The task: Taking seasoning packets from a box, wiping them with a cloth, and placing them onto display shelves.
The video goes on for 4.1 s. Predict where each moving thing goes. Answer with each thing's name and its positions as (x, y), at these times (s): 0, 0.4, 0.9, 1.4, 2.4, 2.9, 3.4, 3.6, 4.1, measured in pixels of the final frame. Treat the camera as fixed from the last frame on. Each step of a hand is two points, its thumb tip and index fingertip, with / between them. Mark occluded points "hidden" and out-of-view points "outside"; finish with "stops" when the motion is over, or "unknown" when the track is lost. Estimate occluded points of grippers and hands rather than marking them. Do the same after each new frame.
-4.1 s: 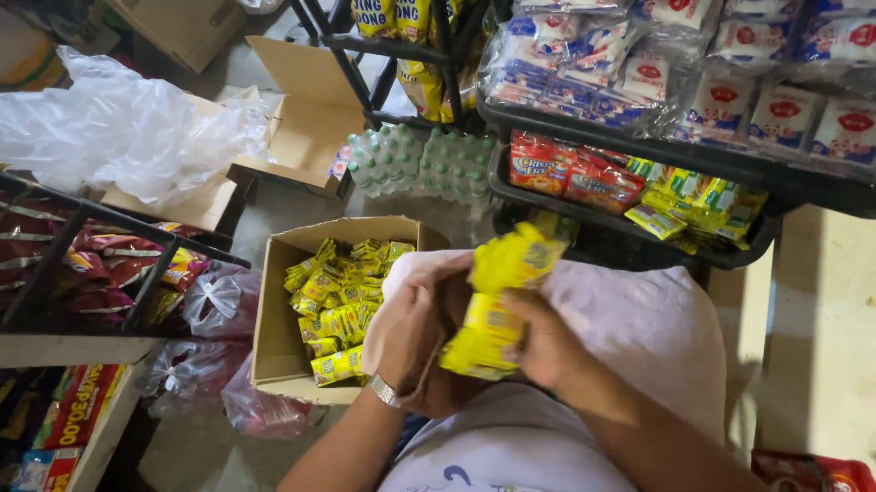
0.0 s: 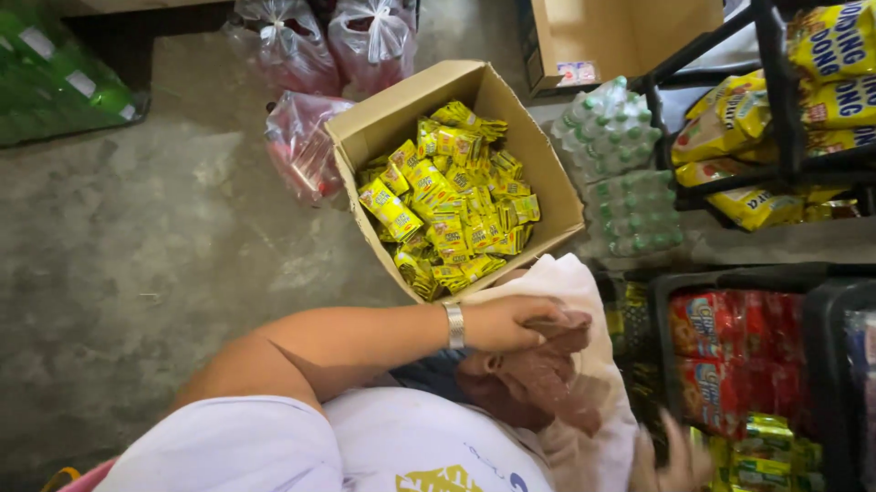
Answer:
brown cloth: (537, 376) (496, 345) stops
bundle of yellow seasoning packets: hidden hidden hidden hidden hidden hidden (465, 230) (487, 218) (599, 338)
left hand: (540, 343)/(567, 325) (509, 270)/(518, 267) (473, 247)/(483, 243) (472, 222)/(505, 195) (456, 232)/(463, 225) (456, 233)/(457, 227) (459, 229)/(462, 227) (469, 217)/(475, 206) (622, 355)/(638, 343)

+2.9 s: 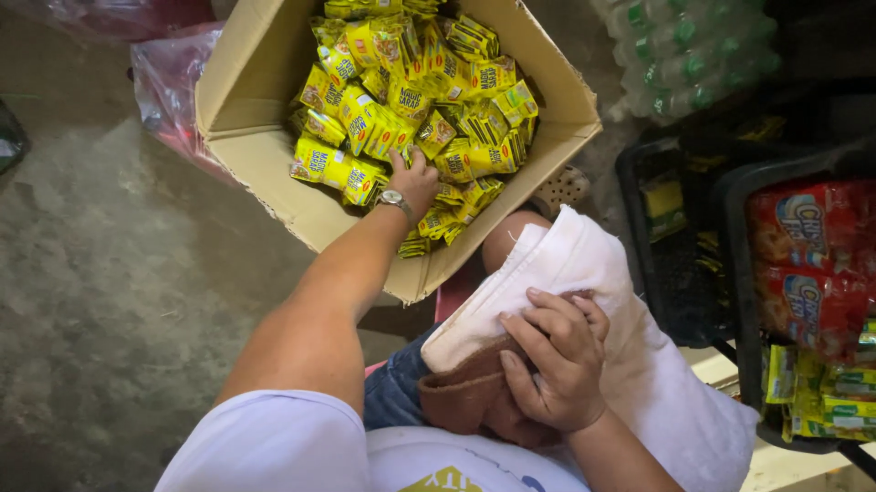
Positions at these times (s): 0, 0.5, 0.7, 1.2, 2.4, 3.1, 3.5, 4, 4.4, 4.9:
brown cloth: (474, 396) (474, 396) (474, 396) (474, 396) (474, 396) (474, 396) (474, 396) (474, 396) (474, 396) (518, 351)
bundle of yellow seasoning packets: hidden (431, 194) (445, 186) (616, 418) outside outside outside outside outside (748, 479)
left hand: (426, 191)/(427, 181) (423, 196)/(427, 190) (420, 195)/(423, 176) outside outside outside/(674, 408) outside outside/(737, 463) outside/(743, 464) (509, 480)/(578, 453)
right hand: (503, 352)/(501, 317) (510, 354)/(510, 316) (513, 371)/(514, 336) (630, 375)/(580, 357) outside outside outside outside outside/(786, 487) outside/(767, 454)

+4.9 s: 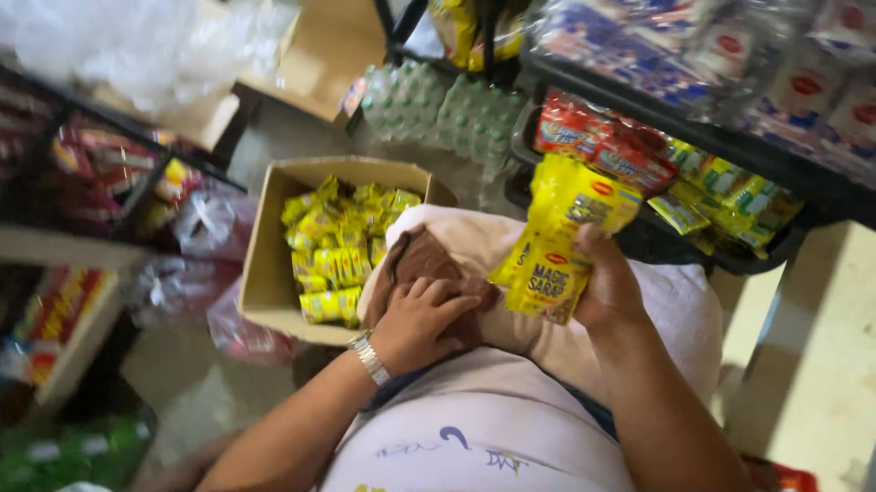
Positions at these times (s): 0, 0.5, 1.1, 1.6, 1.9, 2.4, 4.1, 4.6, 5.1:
brown cloth: (427, 280) (426, 278) (479, 275) (494, 263) (456, 252) (471, 269) (483, 267) (478, 269) (527, 273)
bundle of yellow seasoning packets: (564, 235) (572, 237) (535, 253) (534, 244) (521, 266) (528, 268) (554, 240) hidden hidden
left hand: (461, 348)/(476, 299) (449, 294)/(448, 273) (485, 270)/(496, 230) (500, 267)/(504, 218) (464, 260)/(476, 236) (487, 305)/(505, 247) (483, 303)/(504, 278) (482, 311)/(500, 267) (485, 315)/(510, 277)
right hand: (578, 237)/(569, 216) (586, 223)/(586, 214) (512, 271)/(512, 258) (516, 232)/(532, 212) (538, 246)/(541, 229) (535, 252)/(532, 232) (593, 218)/(540, 217) unknown

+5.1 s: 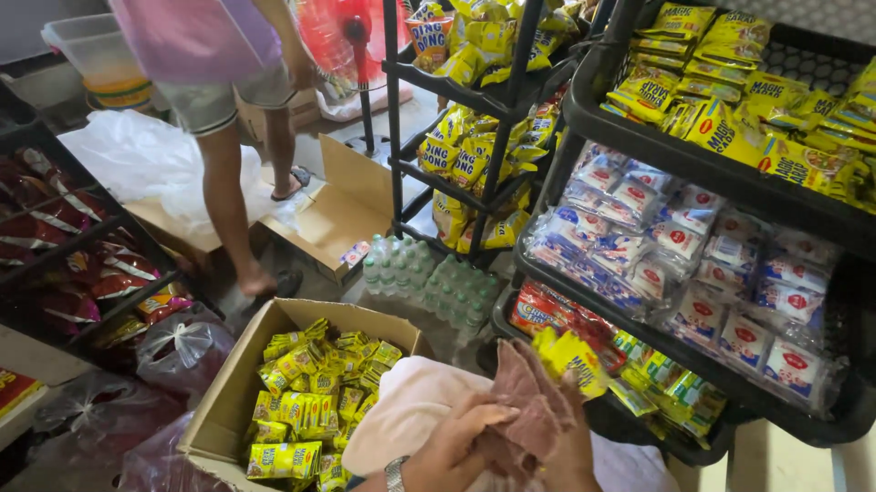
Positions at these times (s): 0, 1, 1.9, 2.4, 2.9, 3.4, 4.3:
brown cloth: (527, 407) (492, 391) (462, 411) (463, 405) (463, 404) (472, 390) (511, 373)
bundle of yellow seasoning packets: hidden (472, 459) (505, 383) (506, 386) (508, 370) (526, 371) (553, 368)
left hand: (482, 450)/(511, 412) (470, 420)/(487, 393) (490, 424)/(503, 385) (491, 423)/(498, 371) (481, 420)/(492, 353) (495, 426)/(497, 354) (508, 425)/(532, 382)

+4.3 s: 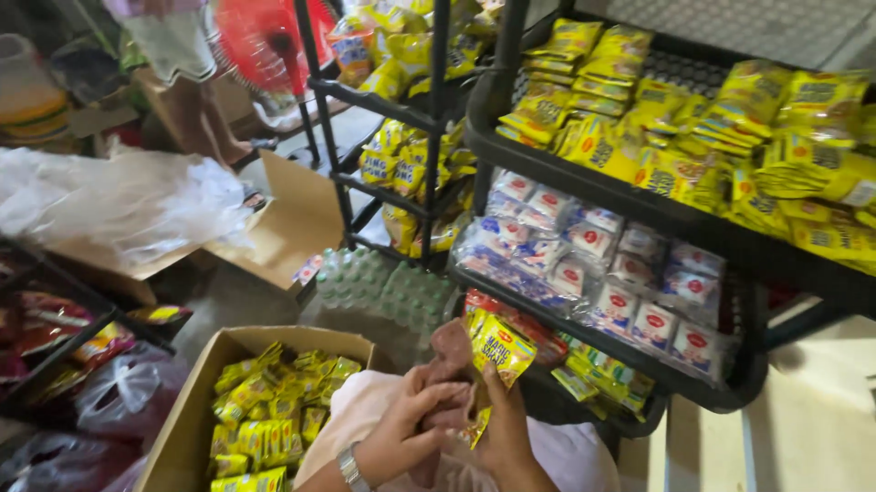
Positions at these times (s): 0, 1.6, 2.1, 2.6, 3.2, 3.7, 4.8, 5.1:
brown cloth: (446, 383) hidden hidden hidden (412, 431) (416, 461) (392, 458) (392, 458)
bundle of yellow seasoning packets: (493, 369) (696, 70) (671, 67) (649, 41) hidden hidden hidden hidden
right hand: (489, 372)/(470, 360) (711, 48)/(724, 62) (680, 56)/(682, 58) (639, 95)/(640, 102) (580, 437)/(591, 424) (605, 423)/(620, 408) (374, 409)/(370, 397) (371, 404)/(366, 398)

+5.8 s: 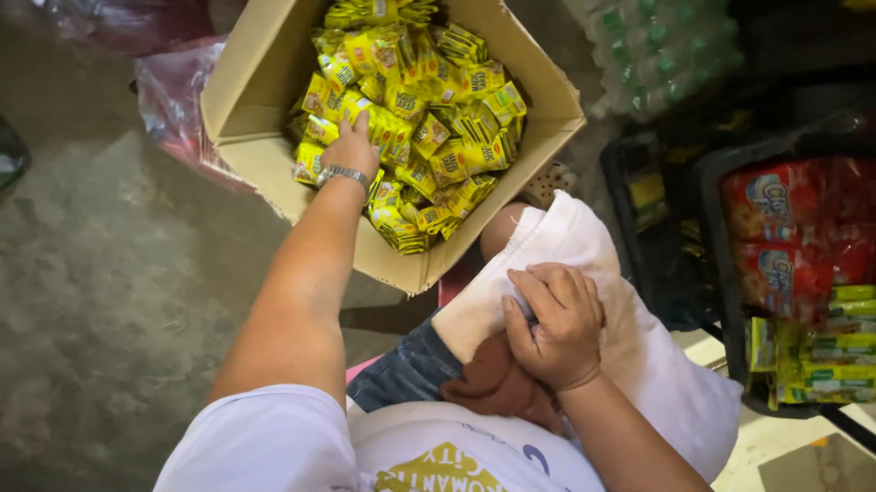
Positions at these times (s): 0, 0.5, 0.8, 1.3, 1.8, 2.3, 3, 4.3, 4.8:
brown cloth: (504, 383) (504, 383) (504, 383) (504, 383) (504, 383) (504, 383) (530, 361) (546, 403) outside
bundle of yellow seasoning packets: (376, 130) (378, 131) (378, 134) (387, 149) (534, 321) outside outside (708, 455) (636, 481)
left hand: (373, 145)/(363, 116) (367, 141)/(361, 109) (357, 136)/(356, 111) (356, 159)/(359, 130) (460, 290)/(492, 230) (570, 441)/(624, 391) (501, 396)/(560, 371) (538, 409)/(572, 372) outside
right hand: (502, 298)/(506, 274) (502, 295)/(507, 271) (508, 294)/(511, 270) (510, 296)/(515, 277) (473, 393)/(595, 306) outside/(746, 439) outside/(768, 431) (766, 440)/(701, 374) (722, 432)/(639, 385)

